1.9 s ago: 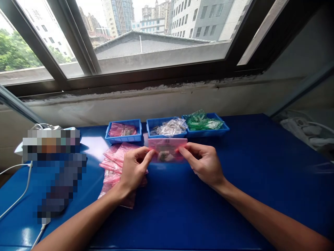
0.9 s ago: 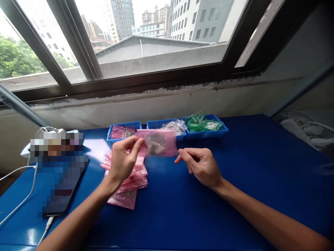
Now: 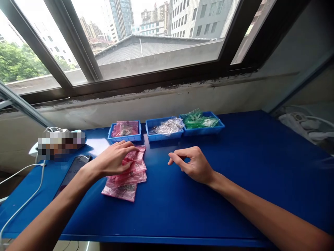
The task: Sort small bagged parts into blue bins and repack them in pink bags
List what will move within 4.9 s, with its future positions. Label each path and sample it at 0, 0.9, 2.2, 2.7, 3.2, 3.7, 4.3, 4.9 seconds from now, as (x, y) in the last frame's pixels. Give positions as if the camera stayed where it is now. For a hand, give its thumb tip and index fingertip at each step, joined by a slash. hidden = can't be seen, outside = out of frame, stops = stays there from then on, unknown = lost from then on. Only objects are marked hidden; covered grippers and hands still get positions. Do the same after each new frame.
pink bag of small parts: (133, 153) (164, 146) (162, 146) (164, 148) (163, 150) (163, 148) (130, 125) (127, 130)
left hand: (132, 160)/(140, 152) (160, 143)/(159, 148) (149, 147)/(154, 146) (147, 148)/(155, 144) (153, 147)/(147, 160) (148, 148)/(153, 145) (127, 121)/(128, 126) (130, 139)/(132, 132)
right hand: (168, 154)/(169, 168) (172, 145)/(171, 149) (174, 147)/(168, 144) (177, 148)/(170, 142) (172, 142)/(181, 157) (174, 147)/(170, 144) (173, 143)/(170, 156) (171, 146)/(169, 160)

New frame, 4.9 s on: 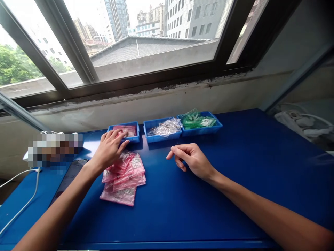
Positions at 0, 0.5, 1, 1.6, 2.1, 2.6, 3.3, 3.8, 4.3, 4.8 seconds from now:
pink bag of small parts: (120, 162) (120, 164) (152, 168) (160, 151) (161, 153) (161, 153) (160, 149) (156, 155) (124, 131) (124, 132)
left hand: (128, 141)/(130, 133) (117, 162)/(125, 159) (156, 154)/(159, 156) (153, 150)/(151, 157) (146, 157)/(154, 154) (147, 153)/(151, 156) (147, 153)/(152, 151) (144, 147)/(143, 157) (115, 129)/(113, 127) (119, 155)/(129, 149)
right hand: (170, 147)/(168, 161) (169, 151)/(167, 164) (165, 162)/(160, 157) (169, 149)/(172, 160) (177, 154)/(171, 148) (173, 154)/(170, 153) (172, 149)/(167, 146) (171, 149)/(173, 166) (168, 156)/(169, 171) (168, 159)/(168, 172)

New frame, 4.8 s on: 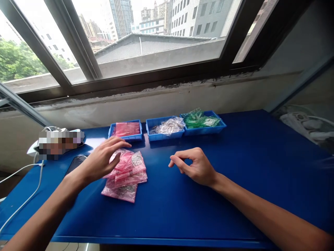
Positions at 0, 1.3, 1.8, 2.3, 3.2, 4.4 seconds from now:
pink bag of small parts: (123, 162) (163, 150) (159, 151) (160, 149) (159, 153) (125, 127)
left hand: (121, 152)/(131, 147) (157, 149)/(151, 157) (154, 151)/(154, 153) (150, 151)/(151, 152) (154, 150)/(147, 161) (120, 123)/(118, 123)
right hand: (170, 157)/(170, 170) (173, 145)/(172, 149) (170, 147)/(169, 150) (172, 149)/(168, 148) (170, 146)/(174, 159) (170, 154)/(173, 170)

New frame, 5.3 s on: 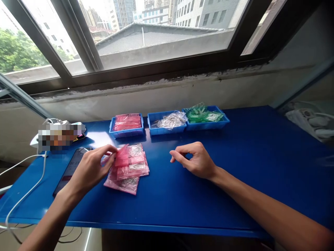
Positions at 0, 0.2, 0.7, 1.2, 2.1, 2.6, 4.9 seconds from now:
pink bag of small parts: (118, 157) (139, 156) (164, 143) (161, 143) (163, 145) (162, 143) (129, 121)
left hand: (118, 154)/(119, 155) (134, 147)/(137, 149) (158, 143)/(154, 147) (153, 144)/(149, 149) (150, 146)/(151, 148) (153, 143)/(150, 149) (133, 151)/(133, 151)
right hand: (170, 152)/(173, 166) (171, 153)/(168, 156) (174, 142)/(176, 148) (172, 143)/(172, 145) (177, 144)/(173, 146) (173, 142)/(170, 146) unknown

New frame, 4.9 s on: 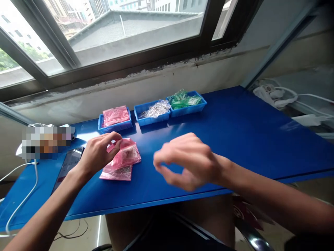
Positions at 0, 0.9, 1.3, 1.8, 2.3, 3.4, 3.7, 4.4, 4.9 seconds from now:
pink bag of small parts: (123, 153) (148, 132) (147, 131) (148, 128) (149, 136) (134, 126) (113, 116) stops
left hand: (122, 142)/(122, 143) (144, 129)/(139, 141) (143, 131)/(142, 138) (138, 135)/(142, 132) (142, 131)/(143, 140) (127, 120)/(126, 123) (104, 113)/(102, 109) (127, 144)/(127, 139) (127, 146)/(129, 150)

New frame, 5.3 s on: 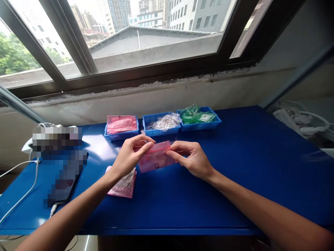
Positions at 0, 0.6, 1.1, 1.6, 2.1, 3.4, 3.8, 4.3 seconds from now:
pink bag of small parts: (156, 157) (156, 146) (157, 146) (158, 150) (156, 145) (121, 123) stops
pink bag of small parts: (122, 183) (122, 183) (122, 183) (122, 183) (122, 183) (122, 183) (119, 180) (139, 173)
left hand: (156, 144)/(155, 148) (149, 147)/(147, 153) (141, 151)/(148, 150) (149, 147)/(146, 156) (143, 149)/(148, 149) (125, 135)/(128, 127) (120, 196)/(131, 184) (140, 158)/(140, 162)
right hand: (165, 151)/(166, 155) (168, 145)/(168, 149) (177, 149)/(170, 145) (170, 144)/(174, 154) (172, 147)/(168, 145) (167, 153)/(169, 166) (165, 162)/(167, 173) (162, 163)/(156, 159)

